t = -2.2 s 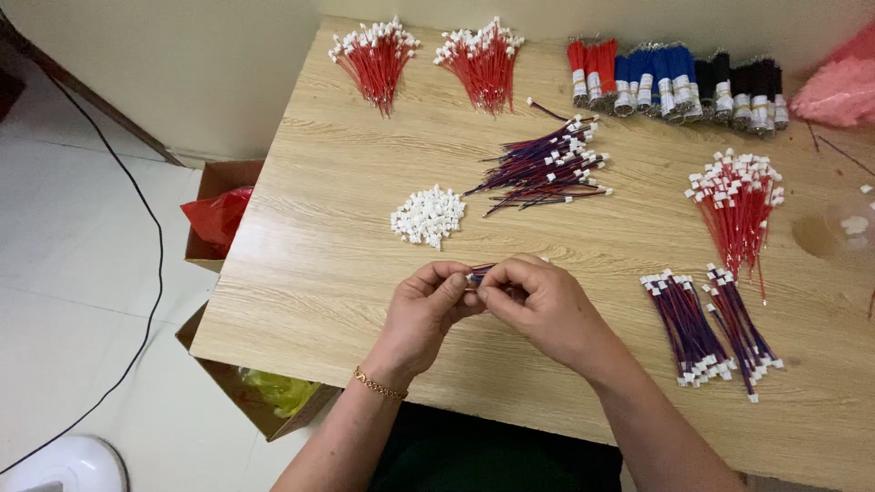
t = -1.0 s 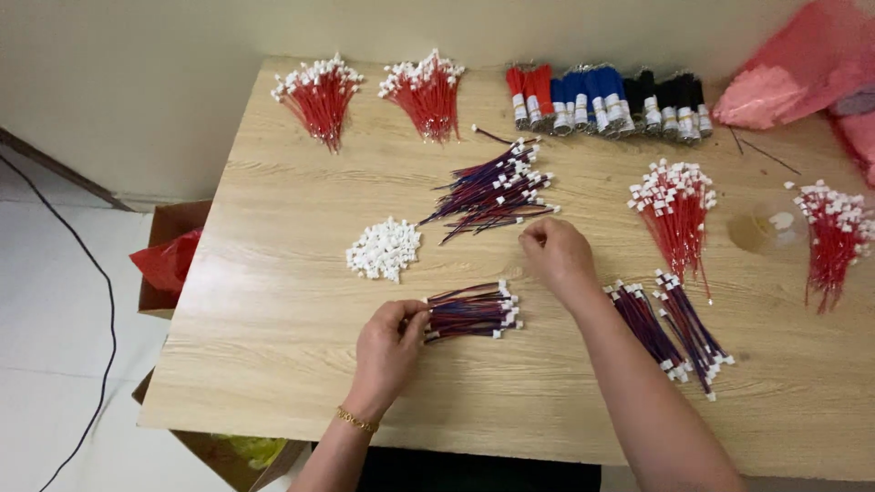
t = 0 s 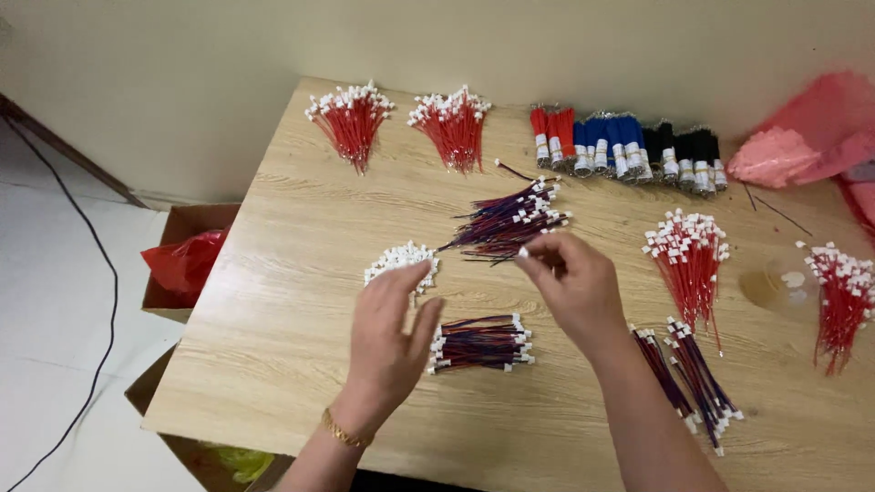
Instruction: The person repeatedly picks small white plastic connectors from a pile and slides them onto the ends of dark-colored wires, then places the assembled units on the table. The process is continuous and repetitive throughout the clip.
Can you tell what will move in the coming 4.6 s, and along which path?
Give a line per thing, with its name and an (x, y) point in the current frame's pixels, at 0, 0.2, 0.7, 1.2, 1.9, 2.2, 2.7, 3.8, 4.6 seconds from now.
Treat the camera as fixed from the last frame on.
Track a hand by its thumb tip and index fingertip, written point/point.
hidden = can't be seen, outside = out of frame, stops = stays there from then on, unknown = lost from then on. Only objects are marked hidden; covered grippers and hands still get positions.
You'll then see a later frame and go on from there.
red and purple wire pair: (503, 258) (485, 303) (483, 334) (480, 325) (463, 334) (460, 332) (447, 361) (463, 333) (459, 343)
small white plastic connector: hidden hidden hidden hidden hidden hidden hidden (429, 321) (444, 342)
left hand: (442, 302)/(432, 267) (486, 311)/(495, 280) (475, 341)/(481, 343) (438, 336)/(441, 336) (448, 339)/(452, 333) (444, 332)/(449, 334) (437, 367)/(437, 371) (428, 325)/(427, 312) (440, 344)/(445, 333)
right hand: (521, 262)/(527, 257) (509, 315)/(506, 307) (503, 342)/(502, 321) (523, 318)/(525, 313) (473, 341)/(475, 347) (471, 338)/(468, 344) (455, 363)/(449, 364) (470, 339)/(469, 339) (465, 359)/(468, 360)

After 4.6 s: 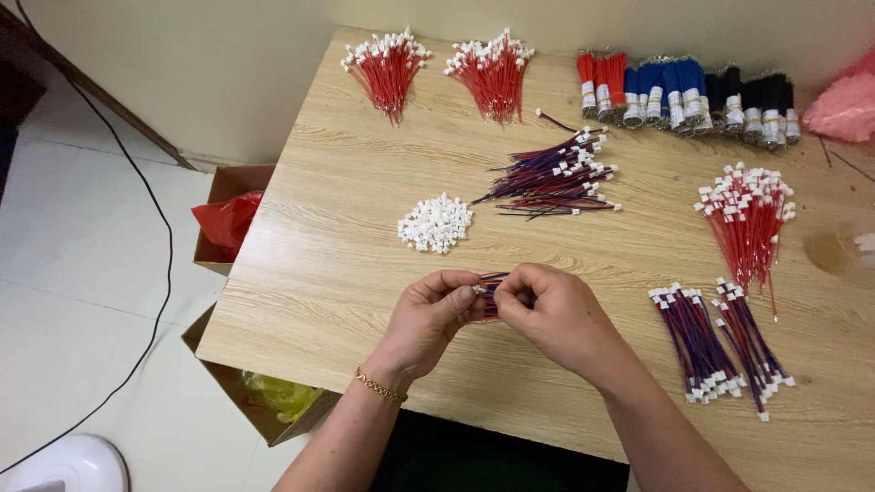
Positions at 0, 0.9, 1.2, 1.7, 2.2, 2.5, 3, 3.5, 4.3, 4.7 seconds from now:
red and purple wire pair: (492, 288) (496, 282) (492, 284) (495, 284) (500, 273) (514, 269) (501, 266) stops
red and purple wire pair: hidden hidden hidden hidden hidden (546, 209) (556, 213) (542, 243) (517, 267) (491, 284)
small white plastic connector: (477, 288) (479, 283) (476, 283) (481, 284) (481, 278) (473, 276) (470, 254) stops
left hand: (473, 289)/(478, 279) (473, 282)/(480, 273) (470, 282)/(478, 275) (474, 284)/(482, 275) (483, 282)/(484, 272) (474, 281)/(477, 273) (467, 269)/(469, 256) (533, 253)/(541, 213) (475, 274)/(480, 276) (489, 290)/(490, 292)
right hand: (498, 302)/(501, 304) (491, 298)/(486, 286) (495, 301)/(496, 298) (500, 292)/(506, 296) (511, 280)/(516, 267) (578, 218)/(587, 218) (581, 216)/(588, 213) (555, 252)/(563, 241) (565, 261)/(569, 242) (500, 290)/(494, 289)

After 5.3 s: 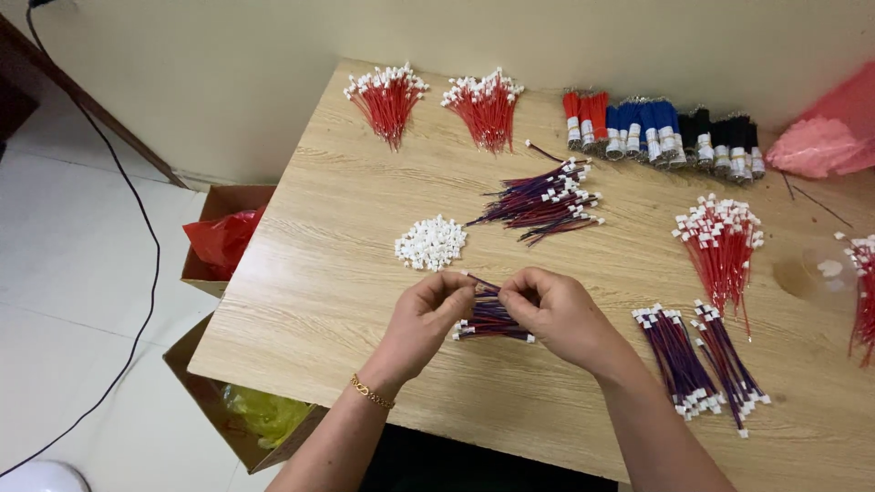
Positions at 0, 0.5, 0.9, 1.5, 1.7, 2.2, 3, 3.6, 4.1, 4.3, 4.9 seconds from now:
red and purple wire pair: (491, 294) (490, 294) (478, 305) (481, 297) (484, 296) (488, 297) (484, 299) (481, 312) (480, 316) stops
small white plastic connector: hidden hidden hidden hidden hidden (439, 262) (459, 289) (463, 310) (467, 313) (471, 317) (475, 319)
left hand: (472, 291)/(475, 285) (478, 291)/(480, 292) (464, 302)/(470, 306) (440, 277)/(439, 268) (442, 271)/(440, 264) (437, 271)/(436, 264) (449, 290)/(453, 279) (469, 317)/(467, 299) (463, 316)/(469, 301) (465, 318)/(469, 307) (473, 321)/(476, 310)
right hand: (504, 300)/(502, 302) (501, 301)/(499, 302) (485, 316)/(477, 307) (485, 303)/(484, 304) (488, 300)/(489, 300) (493, 303)/(492, 304) (491, 305)/(489, 306) (486, 321)/(489, 324) (487, 325)/(490, 328) (490, 325)/(492, 328) (483, 320)/(489, 326)

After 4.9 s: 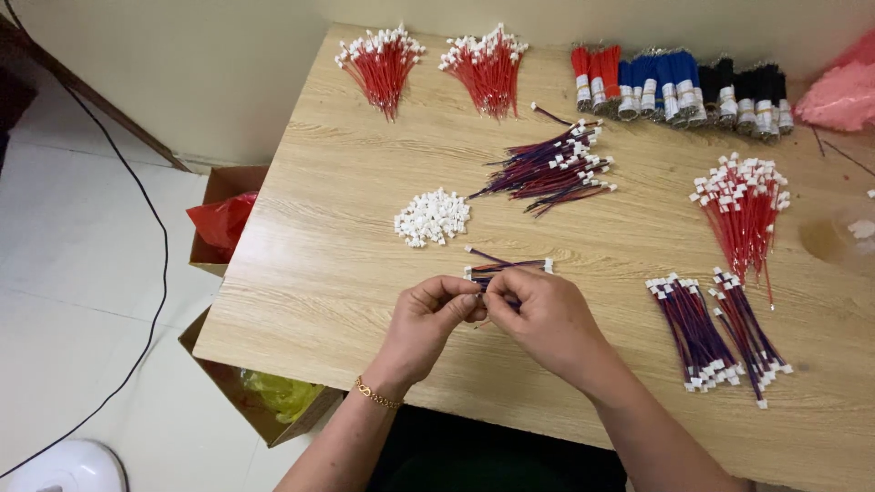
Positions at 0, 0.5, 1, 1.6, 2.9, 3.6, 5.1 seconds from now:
red and purple wire pair: (485, 297) (486, 282) (490, 279) (492, 282) hidden hidden hidden
red and purple wire pair: hidden hidden hidden hidden (598, 196) (539, 277) (499, 287)
left hand: (477, 297)/(480, 286) (468, 280)/(475, 271) (471, 281)/(477, 272) (475, 286)/(478, 277) (491, 263)/(489, 236) (498, 287)/(508, 286) (494, 293)/(495, 288)
right hand: (486, 298)/(492, 303) (487, 296)/(484, 293) (499, 287)/(501, 286) (494, 288)/(498, 291) (638, 201)/(639, 210) (588, 277)/(580, 268) (508, 293)/(505, 294)

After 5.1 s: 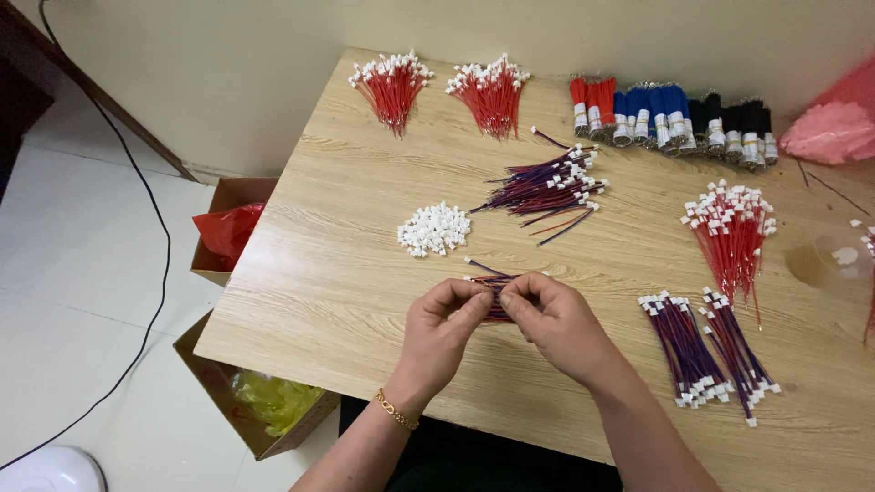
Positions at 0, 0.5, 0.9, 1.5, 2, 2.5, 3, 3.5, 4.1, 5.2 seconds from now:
red and purple wire pair: (496, 292) (496, 292) (483, 307) (498, 294) (492, 286) (488, 298) stops
small white plastic connector: hidden hidden hidden hidden (454, 257) (473, 291) (479, 299) stops
left hand: (491, 297)/(493, 293) (484, 293)/(489, 292) (473, 310)/(476, 309) (443, 257)/(441, 253) (455, 267)/(455, 261) (469, 290)/(479, 282) (476, 299)/(479, 295) (479, 301)/(482, 298) (478, 299)/(479, 297) (468, 297)/(477, 291)
right hand: (505, 299)/(502, 301) (504, 300)/(502, 299) (487, 315)/(484, 318) (503, 298)/(500, 300) (496, 290)/(494, 288) (498, 303)/(495, 302) (495, 307)/(493, 305) (496, 305)/(497, 303) (493, 303)/(494, 305) (494, 309)/(498, 313)

